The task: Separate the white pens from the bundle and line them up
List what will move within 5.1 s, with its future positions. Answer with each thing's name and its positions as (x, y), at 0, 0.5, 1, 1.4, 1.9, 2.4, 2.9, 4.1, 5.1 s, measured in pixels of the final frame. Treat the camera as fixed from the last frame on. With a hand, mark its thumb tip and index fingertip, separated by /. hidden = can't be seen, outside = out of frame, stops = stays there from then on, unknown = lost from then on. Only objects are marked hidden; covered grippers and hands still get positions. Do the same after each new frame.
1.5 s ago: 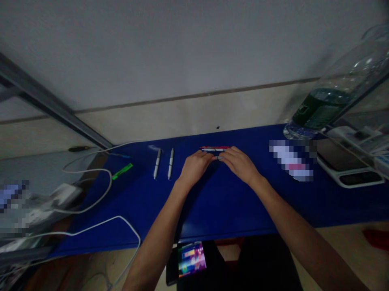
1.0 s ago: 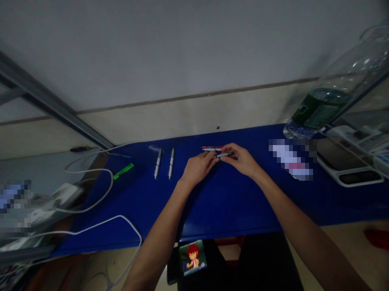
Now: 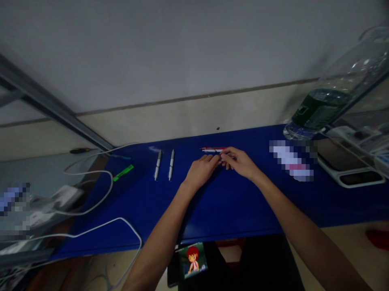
white pen with grey grip: (221, 158) (220, 158) (226, 154) (231, 150) (227, 159) stops
left hand: (220, 164)/(219, 160) (222, 164)/(218, 162) (222, 163)/(212, 164) (217, 157)/(207, 166) (217, 158)/(209, 165) (222, 162)/(217, 164) (214, 155)/(214, 159) (207, 149)/(207, 159) (207, 149)/(207, 159)
right hand: (221, 158)/(221, 157) (221, 159)/(221, 158) (224, 156)/(224, 151) (228, 152)/(228, 149) (224, 160)/(222, 159) (222, 157)/(223, 164) (229, 150)/(230, 158) (229, 149)/(230, 155) (229, 150)/(229, 155)

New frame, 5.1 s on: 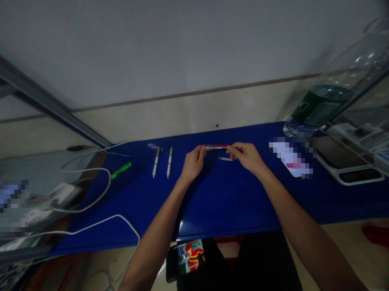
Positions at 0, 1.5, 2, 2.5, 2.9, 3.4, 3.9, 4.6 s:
left hand: (205, 147)/(205, 157) (204, 146)/(205, 156) (204, 146)/(205, 157) (205, 147)/(204, 158) (207, 148)/(207, 158) (208, 149)/(209, 153) (208, 149)/(208, 154) (223, 165)/(218, 162)
right hand: (227, 148)/(227, 153) (226, 149)/(226, 154) (226, 148)/(226, 154) (227, 148)/(228, 155) (230, 144)/(237, 158) (229, 146)/(232, 154) (229, 146)/(228, 150) (219, 160)/(220, 166)

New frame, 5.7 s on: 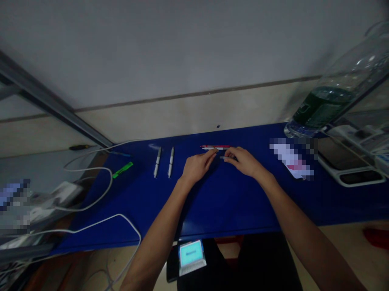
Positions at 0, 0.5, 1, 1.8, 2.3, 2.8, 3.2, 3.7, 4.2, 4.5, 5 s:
white pen with grey grip: (222, 158) (227, 151) (225, 152) (221, 157) (221, 157) (221, 159) (221, 159) (223, 160) (222, 160) (222, 157) (211, 148)
left hand: (215, 157)/(217, 150) (218, 160)/(223, 150) (220, 160)/(223, 150) (219, 159)/(218, 161) (222, 161)/(220, 161) (225, 164)/(223, 159) (225, 164)/(223, 159) (226, 163)/(223, 166) (224, 162)/(221, 166) (224, 162)/(222, 167) (205, 143)/(205, 144)
right hand: (225, 160)/(225, 159) (228, 151)/(228, 147) (226, 153)/(225, 150) (222, 155)/(223, 158) (223, 155)/(224, 161) (223, 154)/(228, 163) (222, 155)/(225, 161) (222, 154)/(231, 165) (222, 156)/(230, 164) (223, 154)/(230, 164) (225, 151)/(222, 152)

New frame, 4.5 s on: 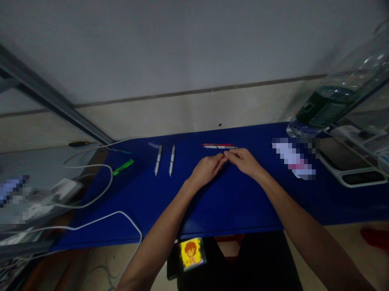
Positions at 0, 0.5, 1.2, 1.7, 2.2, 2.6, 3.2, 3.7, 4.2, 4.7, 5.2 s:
white pen with grey grip: (224, 156) (213, 147) (238, 149) (247, 149) (246, 149) (244, 152) stops
left hand: (226, 160)/(224, 165) (208, 141)/(207, 142) (235, 167)/(232, 166) (224, 155)/(222, 165) (217, 158)/(211, 163) stops
right hand: (225, 152)/(232, 163) (227, 150)/(224, 150) (251, 131)/(240, 146) (268, 128)/(262, 146) (266, 131)/(258, 146) (262, 130)/(256, 147) (259, 132)/(256, 147) stops

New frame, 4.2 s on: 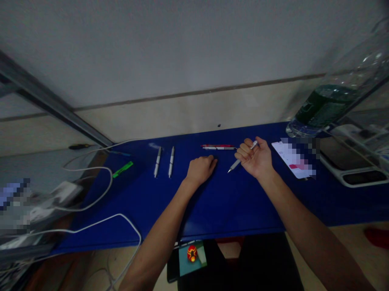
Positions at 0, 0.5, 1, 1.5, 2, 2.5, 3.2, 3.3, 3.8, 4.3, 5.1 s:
white pen with grey grip: (243, 156) (243, 156) (243, 156) (242, 158) (241, 153) (246, 151) (210, 147) (209, 149) (194, 146) (181, 149) (175, 158)
white pen with grey grip: (219, 148) (219, 148) (219, 148) (219, 148) (219, 148) (219, 148) (219, 148) (219, 148) (219, 148) (219, 147) (239, 156)
left hand: (217, 160)/(212, 164) (217, 160)/(212, 164) (218, 161)/(212, 164) (218, 161)/(212, 164) (219, 162)/(214, 164) (223, 163)/(220, 166) (217, 149)/(217, 148) (215, 148)/(214, 148) (195, 150)/(193, 147) (182, 153)/(180, 153) (214, 152)/(215, 151)
right hand: (255, 136)/(256, 148) (255, 135)/(256, 148) (255, 134)/(254, 148) (252, 136)/(255, 148) (255, 132)/(253, 142) (247, 135)/(246, 144) (217, 163)/(217, 158) (216, 164)/(218, 160) (222, 154)/(221, 154) (230, 152)/(227, 147) (238, 139)/(235, 143)

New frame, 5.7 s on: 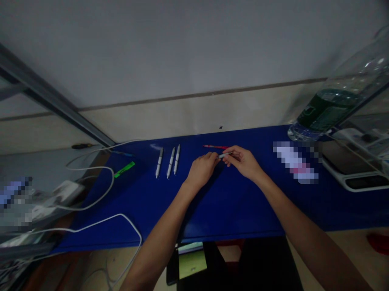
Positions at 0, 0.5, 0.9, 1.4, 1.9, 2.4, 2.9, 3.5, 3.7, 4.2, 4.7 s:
left hand: (219, 160)/(217, 160) (222, 165)/(218, 167) (220, 162)/(218, 165) (222, 162)/(218, 165) (223, 162)/(221, 163) (222, 163)/(221, 162) (225, 163)/(221, 163) (222, 159)/(210, 167) (219, 155)/(208, 166) (219, 158)/(213, 164) (225, 163)/(221, 163)
right hand: (224, 156)/(223, 154) (225, 164)/(221, 166) (222, 163)/(219, 159) (224, 162)/(225, 156) (224, 162)/(224, 159) (224, 160)/(223, 158) (224, 160)/(226, 160) (228, 157)/(229, 154) (230, 155)/(230, 152) (228, 161)/(225, 158) (227, 155)/(228, 162)

